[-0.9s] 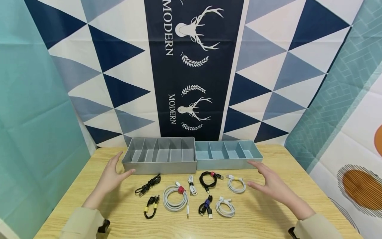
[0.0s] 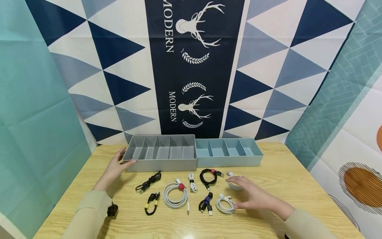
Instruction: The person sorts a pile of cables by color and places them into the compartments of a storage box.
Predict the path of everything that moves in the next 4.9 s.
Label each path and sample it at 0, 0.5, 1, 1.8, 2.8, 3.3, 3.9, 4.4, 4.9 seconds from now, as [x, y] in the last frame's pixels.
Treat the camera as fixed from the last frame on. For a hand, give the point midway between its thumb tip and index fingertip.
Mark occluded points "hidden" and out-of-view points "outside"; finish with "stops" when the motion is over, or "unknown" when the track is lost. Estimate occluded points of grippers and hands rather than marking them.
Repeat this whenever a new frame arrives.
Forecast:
coiled white cable with white tie: [225, 205] [225, 205] [225, 205] [225, 204] [229, 195] [234, 183] [241, 170] [246, 161] [252, 153]
right hand: [236, 194] [233, 201] [233, 203] [233, 205] [237, 195] [242, 184] [250, 171] [256, 163] [261, 156]

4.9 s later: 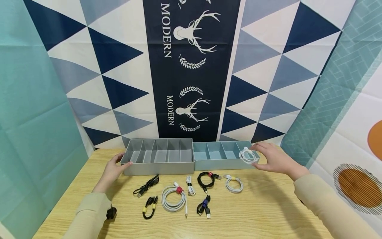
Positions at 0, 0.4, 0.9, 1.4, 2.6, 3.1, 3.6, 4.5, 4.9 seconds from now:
coiled white cable with white tie: [249, 155] [250, 153] [253, 150] [256, 153] [254, 148] [253, 149] [251, 149] [249, 150] [248, 151]
right hand: [257, 158] [260, 154] [262, 152] [265, 155] [263, 150] [262, 150] [261, 149] stops

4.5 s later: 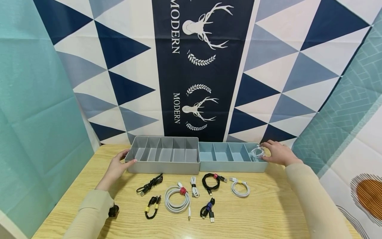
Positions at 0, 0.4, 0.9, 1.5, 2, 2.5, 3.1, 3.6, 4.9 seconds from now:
right hand: [267, 153] [267, 153] [268, 152] [268, 150] [273, 149] [277, 154] [269, 162] [260, 172] [248, 189]

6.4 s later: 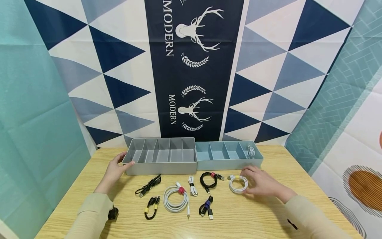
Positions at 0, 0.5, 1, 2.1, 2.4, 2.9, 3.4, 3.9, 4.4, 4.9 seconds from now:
coiled white cable with yellow tie: [239, 184] [240, 180] [241, 170] [244, 154] [245, 151] [245, 148] [244, 147] [242, 147] [240, 148] [240, 150]
right hand: [248, 185] [250, 180] [252, 171] [255, 155] [255, 153] [255, 149] [254, 147] [251, 148] stops

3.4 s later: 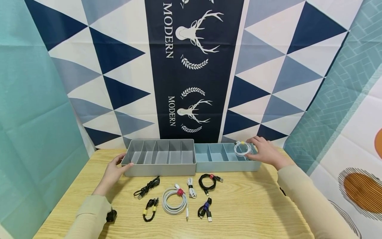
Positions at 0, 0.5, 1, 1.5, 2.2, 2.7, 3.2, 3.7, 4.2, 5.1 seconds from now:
coiled white cable with yellow tie: [242, 149] [241, 149] [239, 150] [239, 152] [237, 151] [233, 157] stops
right hand: [252, 149] [250, 150] [249, 151] [248, 151] [247, 150] [248, 149] [248, 147] [245, 144] [245, 143] [233, 148]

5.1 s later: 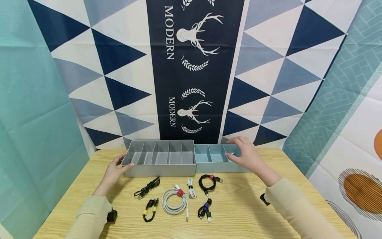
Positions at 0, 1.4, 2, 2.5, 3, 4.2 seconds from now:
right hand: [233, 149] [208, 171] [200, 187] [197, 193] [198, 194] [203, 187]

